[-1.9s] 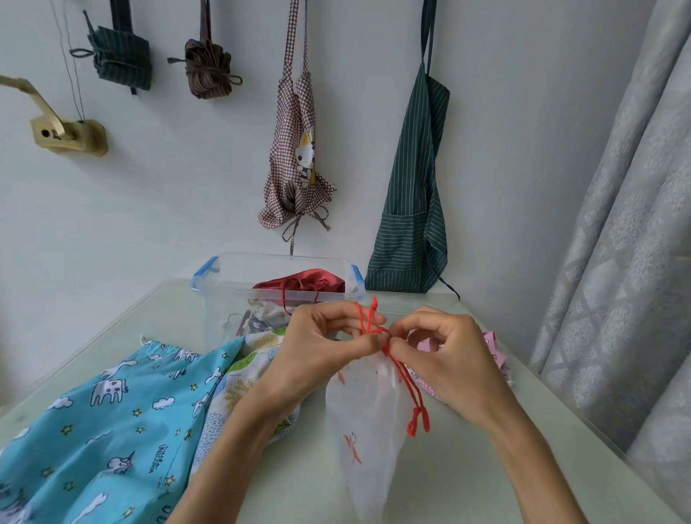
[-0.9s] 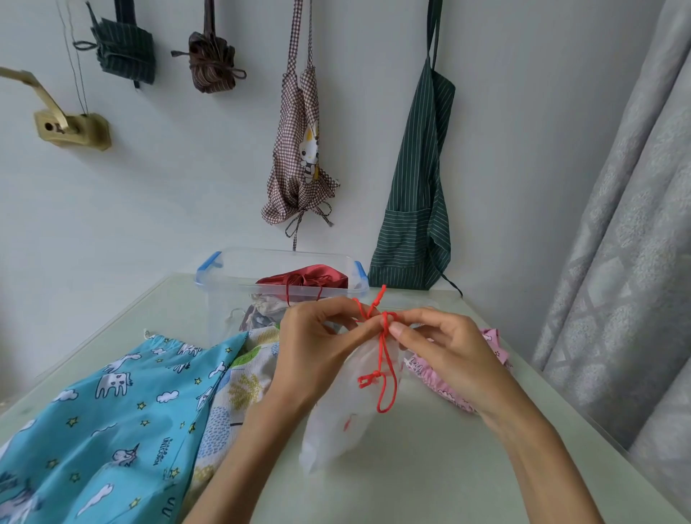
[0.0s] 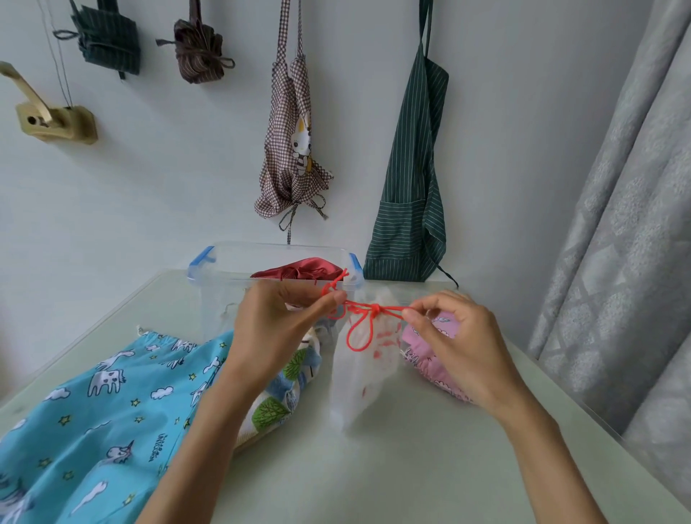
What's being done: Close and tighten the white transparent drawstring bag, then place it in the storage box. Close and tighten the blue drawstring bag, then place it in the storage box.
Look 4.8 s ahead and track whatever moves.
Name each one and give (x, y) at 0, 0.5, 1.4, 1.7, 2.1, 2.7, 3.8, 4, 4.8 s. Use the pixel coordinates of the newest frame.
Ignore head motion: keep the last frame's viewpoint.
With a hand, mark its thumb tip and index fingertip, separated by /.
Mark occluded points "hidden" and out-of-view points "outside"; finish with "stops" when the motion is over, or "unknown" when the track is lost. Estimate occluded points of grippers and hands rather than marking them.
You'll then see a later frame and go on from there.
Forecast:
white translucent bag with red drawstring: (364, 362) (366, 366) (305, 186) (274, 255) (264, 275) (255, 267) stops
blue unicorn drawstring bag: (104, 430) (104, 430) (104, 430) (104, 430) (104, 430) (104, 430) (37, 496) (46, 505) (257, 448)
white tree-print drawstring bag: (265, 394) (265, 394) (265, 394) (265, 394) (265, 394) (265, 394) (266, 414) (293, 436) (325, 514)
left hand: (345, 292)/(347, 297) (323, 289)/(318, 287) (271, 181)/(269, 163) (288, 246)/(283, 211) (278, 278)/(274, 273) (261, 252)/(275, 248) (247, 415)/(239, 410) (245, 383)/(254, 392) outside/(367, 480)
right hand: (402, 311)/(405, 319) (398, 312)/(399, 325) (351, 202)/(357, 192) (301, 262)/(293, 259) (291, 277)/(288, 275) (285, 263)/(279, 260) (284, 419)/(282, 393) (355, 410)/(340, 401) (379, 415)/(382, 406)

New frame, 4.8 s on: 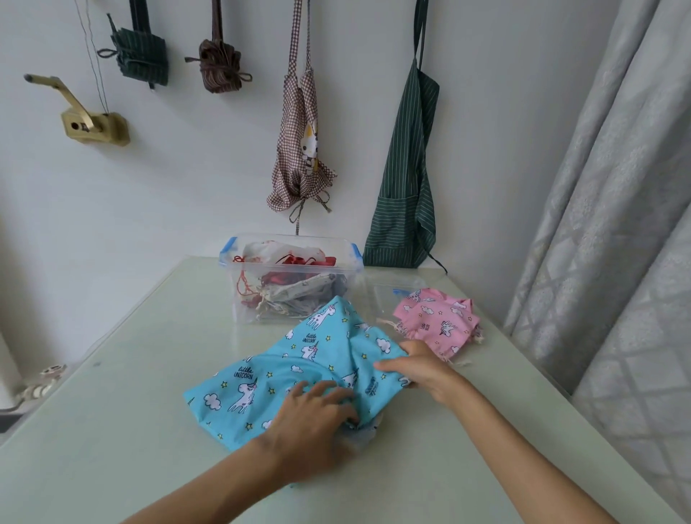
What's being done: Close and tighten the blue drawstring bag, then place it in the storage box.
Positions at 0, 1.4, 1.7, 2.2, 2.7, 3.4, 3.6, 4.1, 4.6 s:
blue unicorn drawstring bag: (294, 373) (306, 313) (329, 342) (324, 350) (310, 362) (287, 356) (302, 338) (314, 338) (311, 341)
left hand: (360, 438)/(364, 409) (301, 290)/(302, 289) (312, 354)/(316, 367) (274, 371)/(262, 406) (203, 387)/(196, 414) (359, 337)/(362, 362) (339, 294)/(346, 320) (310, 301)/(320, 317) (309, 306)/(314, 323)
right hand: (374, 367)/(376, 361) (419, 279)/(417, 279) (428, 372)/(428, 376) (467, 356)/(475, 376) (500, 394)/(508, 414) (396, 344)/(391, 361) (390, 307)/(383, 323) (361, 307)/(358, 314) (359, 314)/(360, 317)

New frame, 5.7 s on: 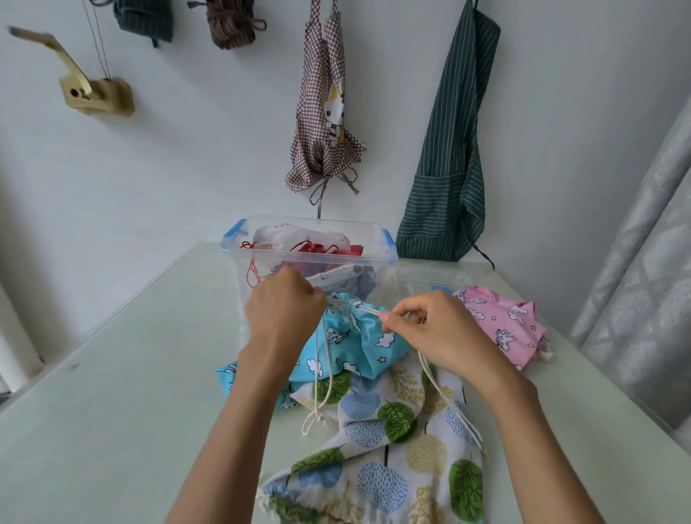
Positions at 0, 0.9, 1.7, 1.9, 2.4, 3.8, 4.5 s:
blue unicorn drawstring bag: (324, 349) (323, 323) (337, 340) (325, 366) (306, 353) (333, 365) (339, 365)
left hand: (308, 291)/(311, 306) (323, 209)/(330, 209) (372, 241)/(393, 242) (386, 306)/(401, 318) (438, 375)/(437, 397) (391, 290)/(397, 312) (398, 301)/(403, 302)
right hand: (377, 311)/(379, 332) (385, 275)/(375, 292) (400, 327)/(399, 352) (417, 338)/(421, 364) (412, 283)/(408, 279) (479, 317)/(497, 292) (401, 328)/(392, 323)

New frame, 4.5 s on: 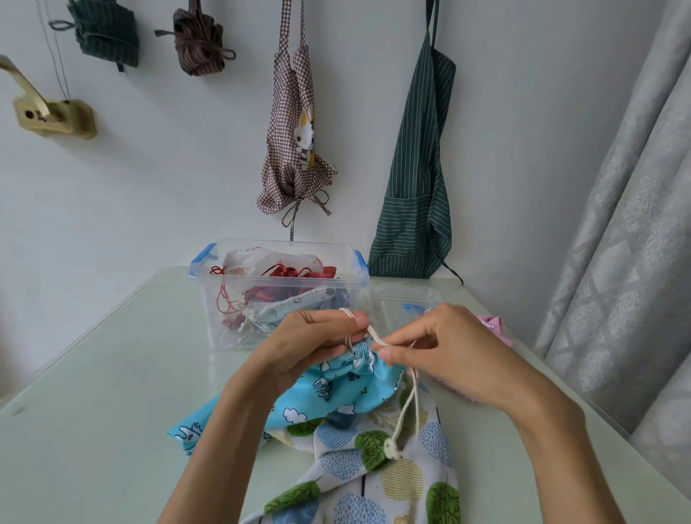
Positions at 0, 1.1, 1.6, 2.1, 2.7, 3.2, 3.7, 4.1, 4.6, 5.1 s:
blue unicorn drawstring bag: (311, 394) (298, 388) (303, 393) (310, 390) (312, 388) (306, 388) (313, 386) (305, 393) (305, 387) (310, 374)
left hand: (368, 326)/(373, 326) (357, 313)/(357, 303) (359, 334)/(365, 323) (356, 299)/(373, 317) (358, 293)/(372, 308) (355, 292)/(370, 305) (333, 289)/(349, 303) (350, 326)/(343, 331) (345, 297)/(351, 311) (331, 282)/(345, 288)
right hand: (371, 353)/(363, 348) (362, 320)/(347, 316) (371, 343)/(362, 340) (410, 299)/(410, 315) (435, 301)/(426, 302) (370, 334)/(370, 335) (395, 332)/(397, 334) (366, 338)/(368, 345) (363, 327)/(360, 330) (372, 323)/(370, 331)

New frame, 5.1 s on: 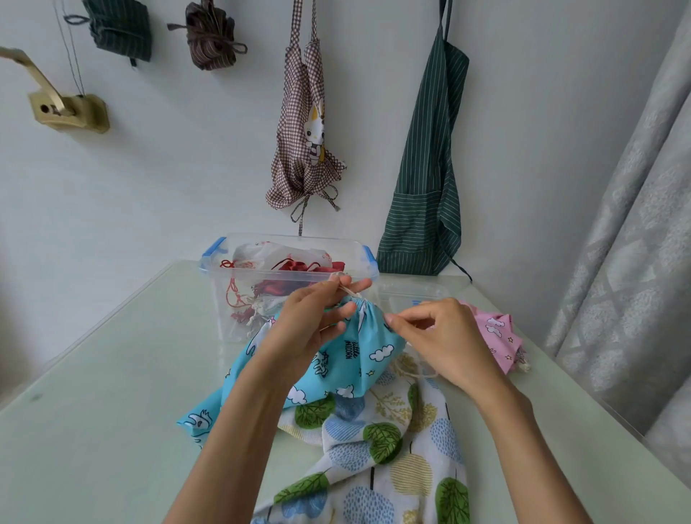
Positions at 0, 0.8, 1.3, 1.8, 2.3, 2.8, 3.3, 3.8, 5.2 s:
blue unicorn drawstring bag: (321, 367) (302, 405) (307, 403) (307, 402) (306, 401) (306, 403) (305, 406) (305, 400) (318, 377)
left hand: (342, 275)/(356, 281) (425, 408)/(427, 441) (396, 348)/(398, 385) (394, 352)/(394, 385) (382, 339)/(399, 366) (395, 364)/(394, 379) (385, 360)/(393, 395) (382, 356)/(386, 392) (369, 302)/(376, 312)
right hand: (383, 317)/(381, 325) (421, 294)/(431, 328) (414, 360)/(403, 333) (383, 349)/(375, 327) (421, 368)/(417, 357) (398, 356)/(397, 350) (415, 340)/(420, 367) (389, 201)/(413, 219) (390, 283)/(383, 305)

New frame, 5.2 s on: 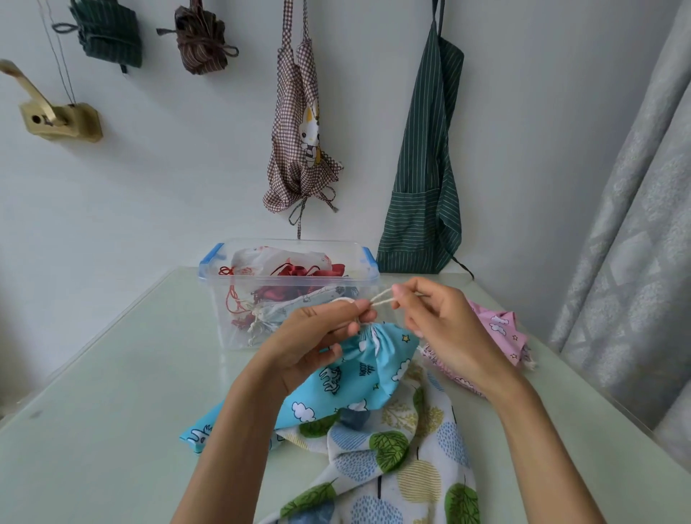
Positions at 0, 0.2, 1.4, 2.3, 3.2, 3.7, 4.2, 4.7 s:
blue unicorn drawstring bag: (322, 387) (323, 388) (324, 388) (318, 383) (324, 379) (322, 384) (295, 395) (309, 259)
left hand: (372, 308)/(379, 318) (370, 312)/(374, 310) (378, 316)/(380, 311) (363, 310)/(355, 318) (370, 306)/(362, 320) (365, 315)/(357, 321) (278, 425)/(259, 349) (266, 247)/(262, 241)
right hand: (392, 288)/(386, 311) (396, 314)/(387, 332) (379, 324)/(374, 325) (394, 314)/(396, 316) (407, 259)/(414, 317) (407, 259)/(412, 308) (356, 434)/(356, 325) (381, 248)/(373, 212)

